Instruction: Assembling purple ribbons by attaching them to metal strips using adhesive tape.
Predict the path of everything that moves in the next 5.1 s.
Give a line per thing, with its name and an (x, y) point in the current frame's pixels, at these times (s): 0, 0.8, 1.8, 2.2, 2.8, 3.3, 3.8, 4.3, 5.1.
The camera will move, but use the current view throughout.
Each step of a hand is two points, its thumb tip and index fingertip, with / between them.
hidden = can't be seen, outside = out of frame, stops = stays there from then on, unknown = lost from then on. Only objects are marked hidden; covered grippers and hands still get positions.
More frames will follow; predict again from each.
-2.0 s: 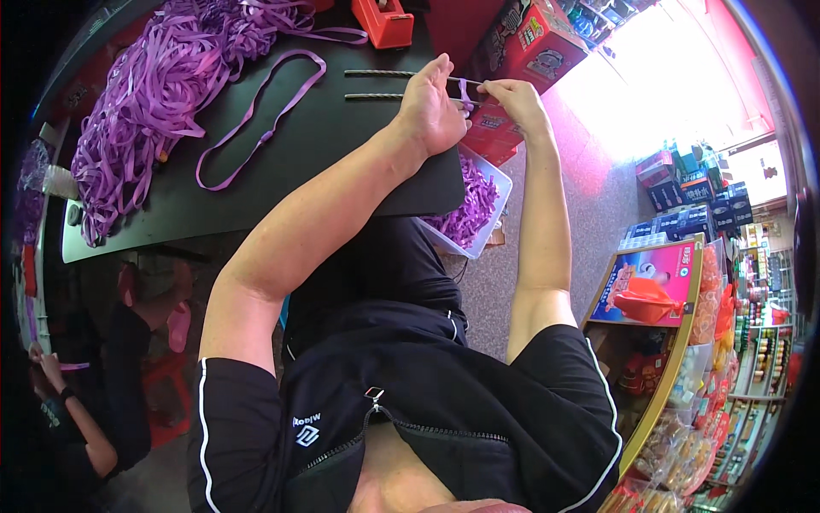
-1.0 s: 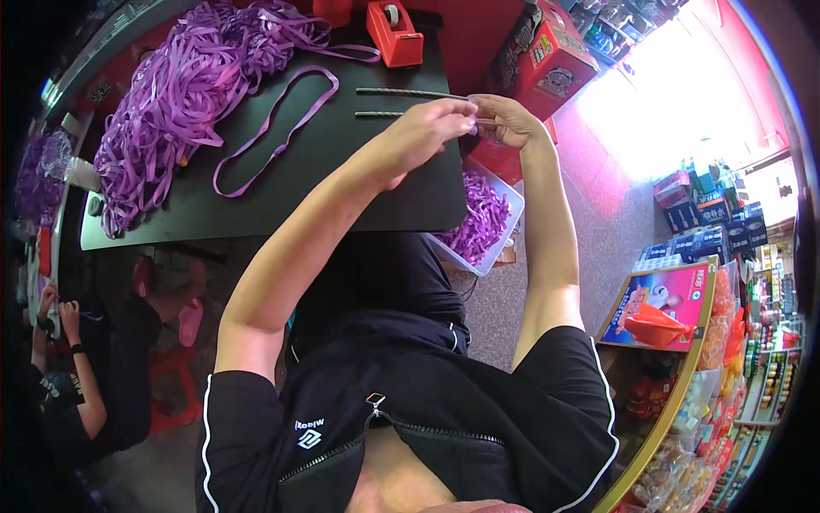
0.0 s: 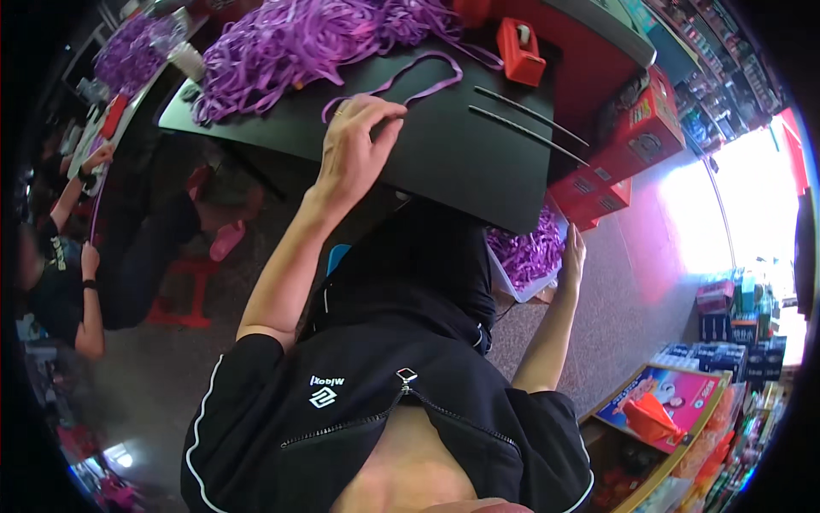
purple ribbon loop: (413, 82) (409, 231) (556, 148) (554, 147) (549, 148) (531, 170) (519, 180) (519, 187) (560, 213)
left hand: (408, 127)/(412, 112) (531, 239)/(533, 230) (582, 120)/(581, 116) (568, 131)/(565, 128) stops
right hand: (571, 230)/(569, 223) (542, 254)/(542, 227) (572, 150)/(564, 146) (567, 148)/(559, 143) (558, 144)/(562, 127) (523, 191)/(521, 189) (497, 219)/(501, 215) (494, 252)/(496, 244) (594, 297)/(575, 264)

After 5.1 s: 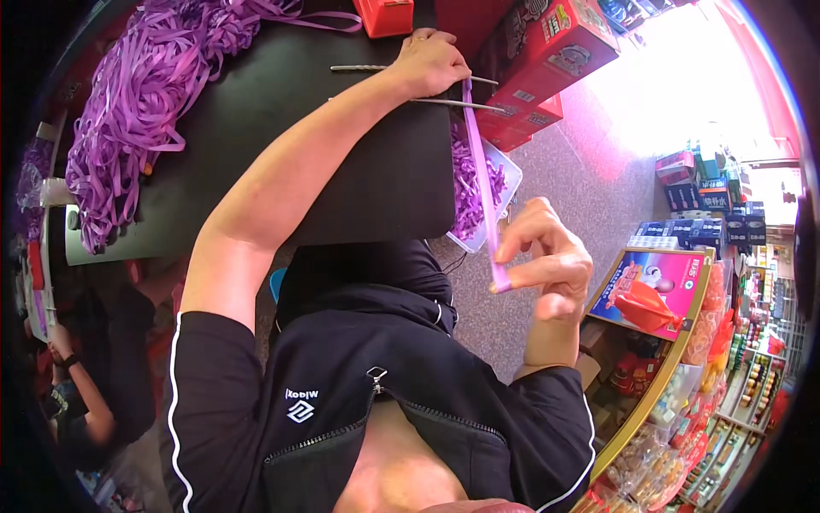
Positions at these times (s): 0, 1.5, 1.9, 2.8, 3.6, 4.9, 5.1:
purple ribbon loop: (483, 180) (472, 192) (513, 177) (465, 81) (471, 147) (471, 98) (466, 98)
left hand: (464, 73)/(463, 69) (466, 74)/(462, 70) (463, 72)/(457, 69) (448, 85)/(455, 77) stops
right hand: (534, 334)/(507, 287) (479, 319)/(478, 306) (562, 303)/(555, 269) (462, 23)/(444, 25) (494, 213)/(471, 210) (463, 96)/(451, 89) (492, 122)/(463, 128)

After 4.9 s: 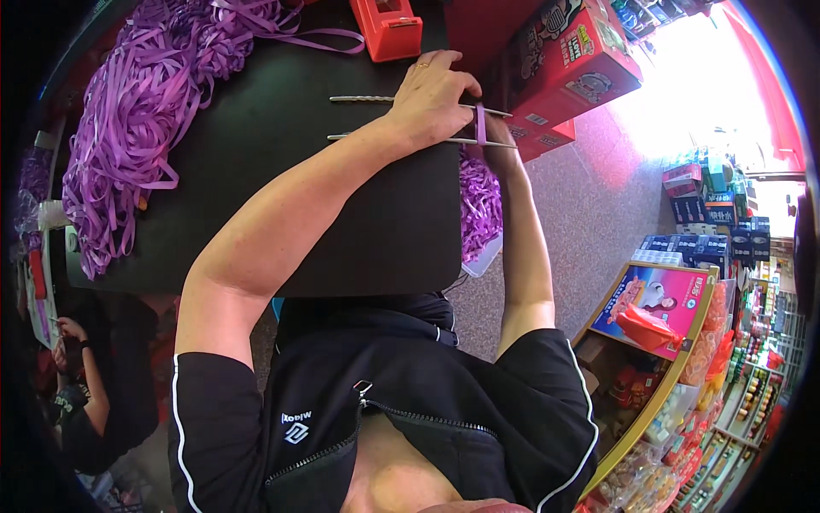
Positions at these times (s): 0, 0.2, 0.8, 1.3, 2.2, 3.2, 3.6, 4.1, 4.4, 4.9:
purple ribbon loop: (480, 124) (476, 126) (479, 126) (477, 128) (478, 130) (475, 135) (468, 137) (466, 137) hidden hidden
left hand: (466, 108)/(472, 97) (460, 109)/(468, 99) (465, 116)/(473, 102) (470, 83)/(483, 97) (455, 96)/(481, 103) (456, 96)/(486, 92) (455, 95)/(489, 87) (453, 90)/(487, 91) stops
right hand: (472, 120)/(459, 111) (502, 153)/(470, 156) (518, 130)/(481, 149) (513, 133)/(477, 144) outside/(411, 13) (429, 14)/(434, 38) (422, 26)/(430, 40) (420, 28)/(418, 41) stops

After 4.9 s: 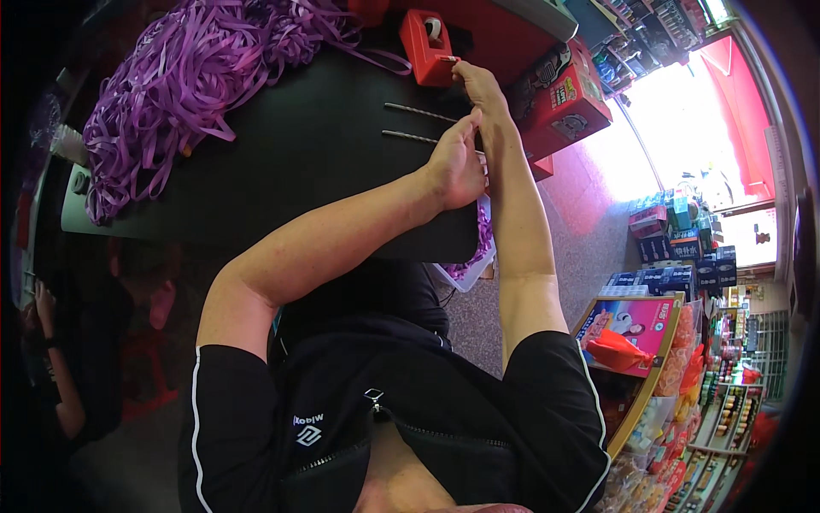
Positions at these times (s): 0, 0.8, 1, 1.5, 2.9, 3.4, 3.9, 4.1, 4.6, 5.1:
piece of clear tape: (450, 59) (462, 86) (504, 117) (508, 144) (508, 146) (484, 147) (483, 147) (475, 146) hidden hidden
left hand: (481, 116)/(504, 117) (477, 114)/(503, 130) (483, 116)/(503, 124) (500, 138)/(503, 139) (500, 134)/(499, 126) (492, 132)/(495, 124) (492, 129)/(496, 126) unknown
right hand: (457, 68)/(449, 77) (468, 91)/(466, 100) (518, 121)/(507, 129) (523, 150)/(507, 157) (525, 148)/(515, 147) (492, 146)/(492, 147) (510, 148)/(498, 149) (496, 157)/(485, 149) (489, 155)/(472, 142) (497, 151)/(482, 153)

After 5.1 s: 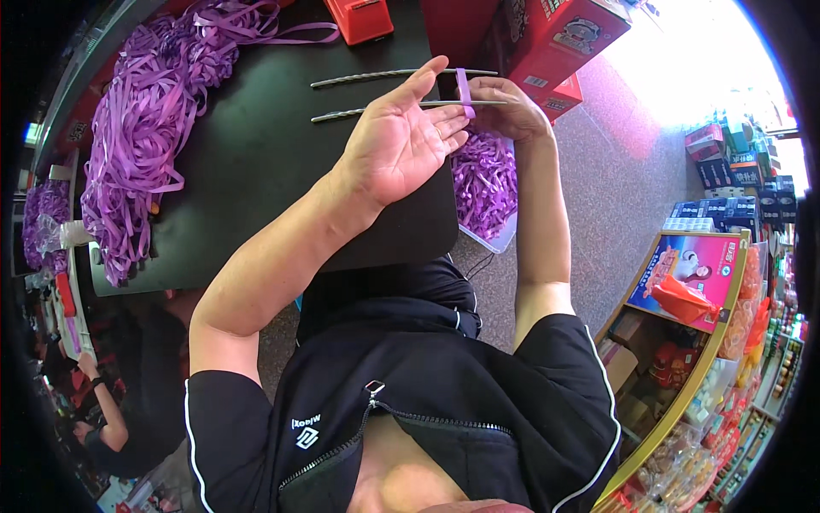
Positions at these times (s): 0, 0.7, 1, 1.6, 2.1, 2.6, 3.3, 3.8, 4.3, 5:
piece of clear tape: hidden hidden (485, 81) (470, 82) (455, 84) (446, 83) (446, 82) (444, 83) hidden hidden
left hand: (425, 71)/(453, 64) (436, 71)/(462, 61) (436, 70)/(462, 59) (442, 69)/(472, 56) (430, 63)/(461, 56) (424, 63)/(452, 52) (415, 59)/(436, 73) (419, 60)/(443, 60) (419, 58)/(440, 70) (419, 58)/(438, 68)
right hand: (480, 90)/(464, 95) (483, 83)/(481, 91) (485, 79)/(481, 87) (481, 69)/(479, 85) (469, 51)/(482, 78) (462, 91)/(462, 69) (466, 63)/(470, 59) (462, 88)/(456, 59) (475, 68)/(476, 58) (488, 65)/(501, 68)

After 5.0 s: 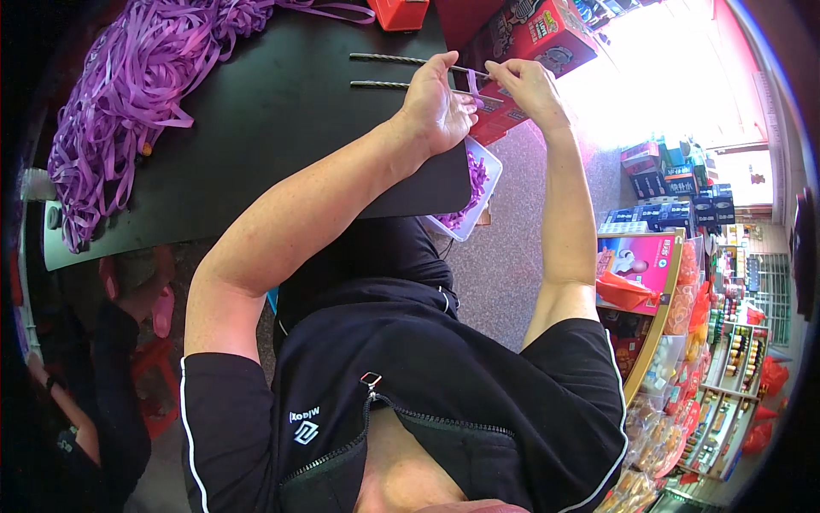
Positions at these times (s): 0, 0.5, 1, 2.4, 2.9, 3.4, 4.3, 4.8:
right hand: (494, 71)/(499, 75) (493, 79)/(497, 84) (492, 65)/(495, 80) (492, 77)/(492, 65) (493, 77)/(497, 67) (463, 62)/(463, 52) (464, 94)/(460, 89) (459, 86)/(446, 86)

